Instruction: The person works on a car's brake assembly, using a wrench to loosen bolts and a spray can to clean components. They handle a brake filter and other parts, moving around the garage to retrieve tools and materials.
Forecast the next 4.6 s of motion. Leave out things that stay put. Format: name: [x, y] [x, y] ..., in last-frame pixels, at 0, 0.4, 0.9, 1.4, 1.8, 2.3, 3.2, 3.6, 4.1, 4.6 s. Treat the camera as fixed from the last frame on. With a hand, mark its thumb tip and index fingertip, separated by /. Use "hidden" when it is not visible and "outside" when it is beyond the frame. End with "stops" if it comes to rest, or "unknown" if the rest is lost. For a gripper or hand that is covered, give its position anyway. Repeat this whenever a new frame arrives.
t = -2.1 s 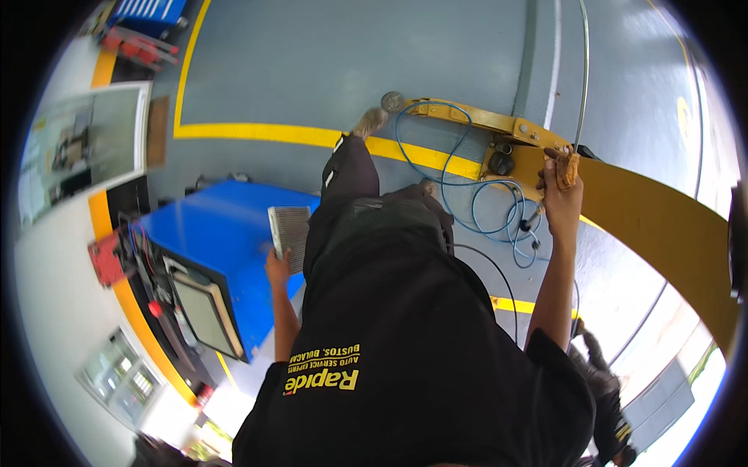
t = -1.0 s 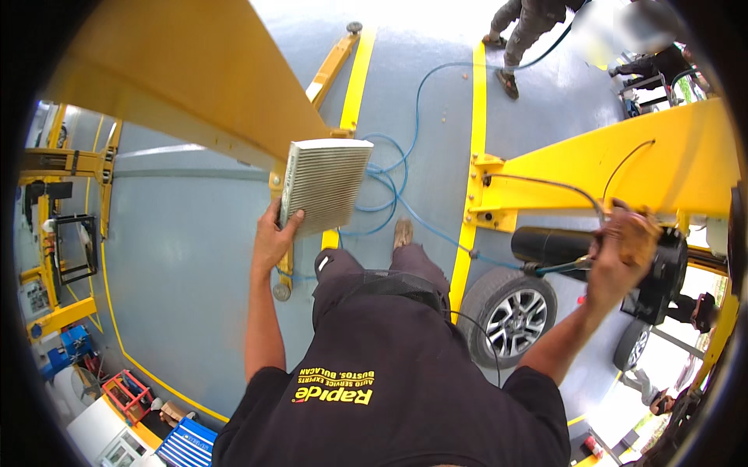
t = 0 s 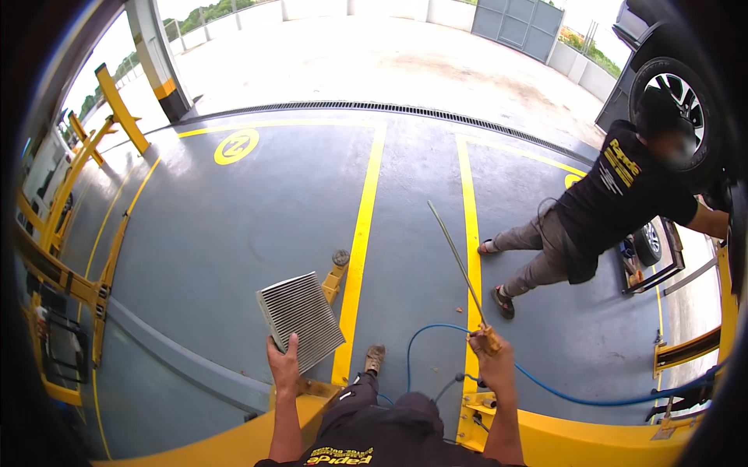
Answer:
pleated cabin air filter: [299, 321] [332, 201] [396, 95] [373, 79] [410, 44] [434, 31] [472, 37] [480, 40] [492, 43] [519, 54]
orange air blow gun with long nozzle and blue hose: [489, 339] [512, 233] [504, 126] [473, 71] [473, 54] [451, 45] [476, 45] [485, 45] [498, 45] [518, 55]
left hand: [293, 333]/[286, 330] [320, 205]/[317, 213] [383, 96]/[378, 103] [367, 78]/[358, 84] [405, 43]/[397, 48] [430, 30]/[426, 34] [470, 37]/[468, 39] [477, 39]/[475, 41] [491, 42]/[491, 45] [518, 53]/[516, 56]
right hand: [472, 339]/[477, 336] [495, 227]/[496, 238] [494, 121]/[495, 128] [467, 68]/[469, 72] [469, 51]/[471, 54] [451, 46]/[452, 48] [474, 44]/[476, 47] [483, 43]/[485, 46] [496, 43]/[498, 47] [517, 54]/[517, 57]

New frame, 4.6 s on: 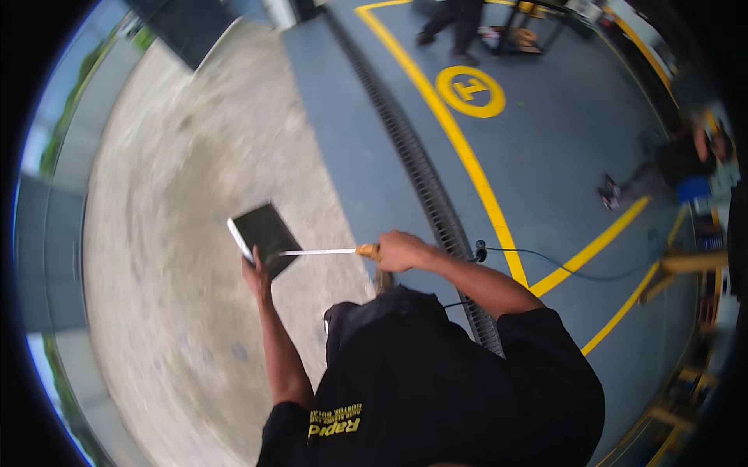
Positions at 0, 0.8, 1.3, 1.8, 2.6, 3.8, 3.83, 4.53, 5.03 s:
pleated cabin air filter: [265, 239] [390, 54] [465, 30] [502, 2] outside stops
orange air blow gun with long nozzle and blue hose: [369, 251] [456, 105] [495, 74] [525, 57] outside outside outside outside outside
left hand: [256, 244]/[255, 248] [384, 55]/[376, 62] [462, 31]/[454, 31] [501, 3]/[496, 6] outside/[529, 1] outside outside outside outside
right hand: [391, 257]/[393, 253] [455, 120]/[464, 123] [489, 80]/[494, 86] [517, 61]/[519, 64] outside outside/[544, 1] outside/[544, 1] outside outside

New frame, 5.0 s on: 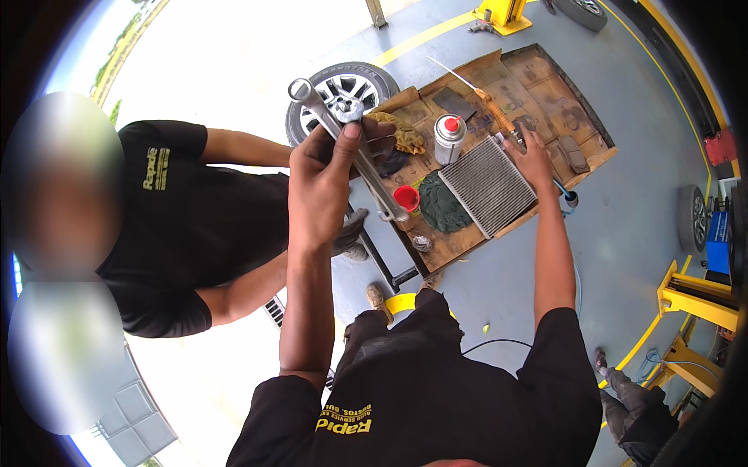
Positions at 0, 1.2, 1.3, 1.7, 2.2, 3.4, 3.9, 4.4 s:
orange air blow gun with long nozzle and blue hose: [498, 112] [532, 169] [534, 170] [559, 183] [519, 230] hidden [403, 291] [403, 291]
long offset box-end wrench: [348, 149] [354, 183] [359, 183] [380, 189] [347, 199] [327, 243] [298, 319] [329, 198]
short combination wrench: [365, 146] [363, 185] [369, 185] [392, 197] [357, 207] [341, 278] [430, 403] [501, 353]
left hand: [357, 124]/[371, 125] [350, 169]/[367, 160] [358, 168]/[374, 160] [379, 173]/[396, 165] [343, 188]/[357, 179] [306, 261]/[343, 243] [251, 349]/[304, 334] [283, 92]/[412, 198]
right hand: [502, 141]/[522, 123] [532, 188]/[553, 164] [535, 192]/[558, 168] [547, 187]/[561, 183] [510, 226]/[521, 223] [342, 316]/[341, 299] [402, 397]/[420, 366] [535, 352]/[556, 312]

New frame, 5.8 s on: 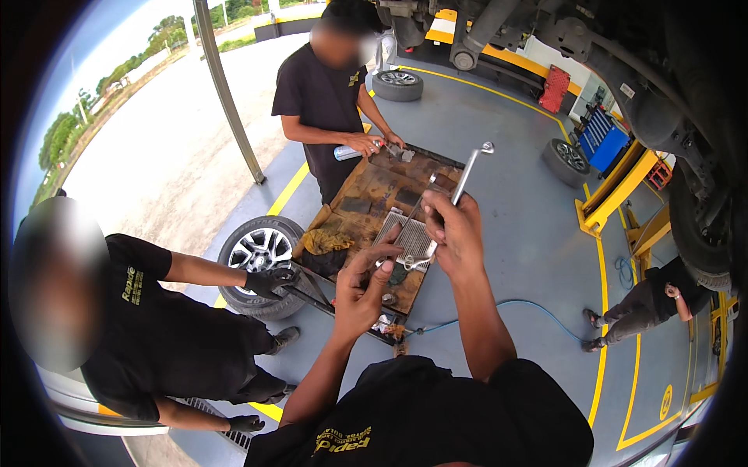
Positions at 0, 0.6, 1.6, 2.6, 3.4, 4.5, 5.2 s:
long offset box-end wrench: [453, 201] [460, 164] [463, 180] [457, 119] [446, 42] [446, 51] [449, 43]
short combination wrench: [409, 219] [408, 194] [401, 90] [420, 23] [418, 22] [425, 18] [426, 17]
left hand: [392, 261]/[397, 254] [398, 212]/[403, 208] [393, 119]/[390, 110] [419, 42]/[416, 42] [421, 33]/[425, 36] [424, 18]/[431, 42] [425, 20]/[432, 43]
right hand: [427, 190]/[429, 186] [426, 157]/[422, 167] [452, 174]/[450, 190] [458, 115]/[456, 108] [447, 37]/[449, 25] [444, 40]/[452, 23] [442, 44]/[446, 35]

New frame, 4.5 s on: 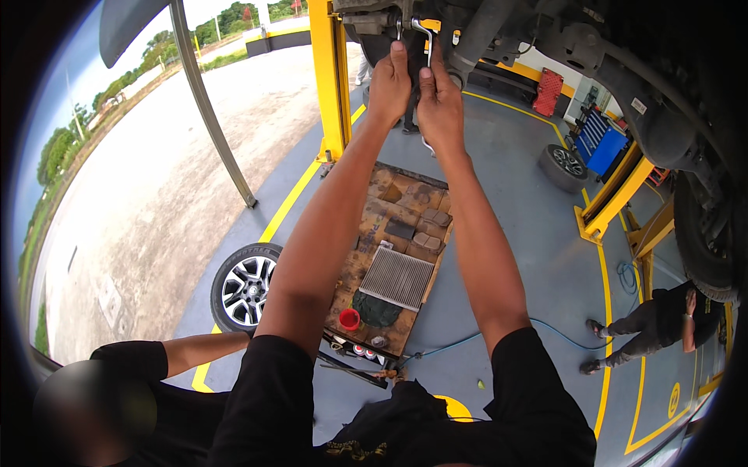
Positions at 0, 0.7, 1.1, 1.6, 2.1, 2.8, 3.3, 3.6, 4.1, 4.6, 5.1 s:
long offset box-end wrench: [428, 82] [432, 70] [436, 79] [440, 76] [452, 75] [501, 24] outside outside outside outside outside
short combination wrench: [400, 40] [401, 38] [406, 39] [412, 40] [405, 55] hidden hidden hidden hidden hidden hidden
left hand: [398, 41]/[410, 69] [399, 43]/[412, 70] [405, 44]/[413, 74] [410, 46]/[419, 71] [409, 60]/[414, 69] outside unknown
right hand: [425, 69]/[434, 44] [423, 73]/[428, 59] [431, 91]/[426, 123] [432, 90]/[423, 128] [443, 90]/[436, 123] [500, 50]/[506, 59] outside outside unknown

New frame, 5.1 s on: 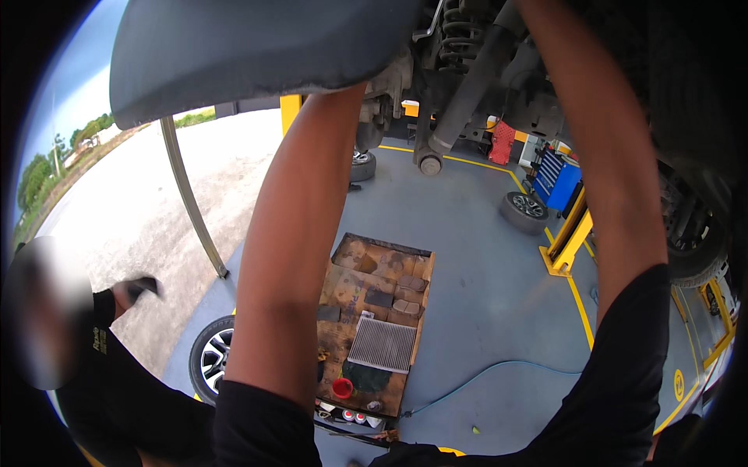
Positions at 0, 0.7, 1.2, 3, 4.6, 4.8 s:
orange air blow gun with long nozzle and blue hose: [386, 435] [386, 435] [386, 435] [386, 435] [420, 420] [459, 420]
left hand: outside outside outside [415, 138]/[403, 160] [369, 353]/[353, 348] [366, 352]/[346, 339]
right hand: outside outside outside [418, 139]/[403, 134] [416, 434]/[415, 423] [452, 427]/[456, 415]

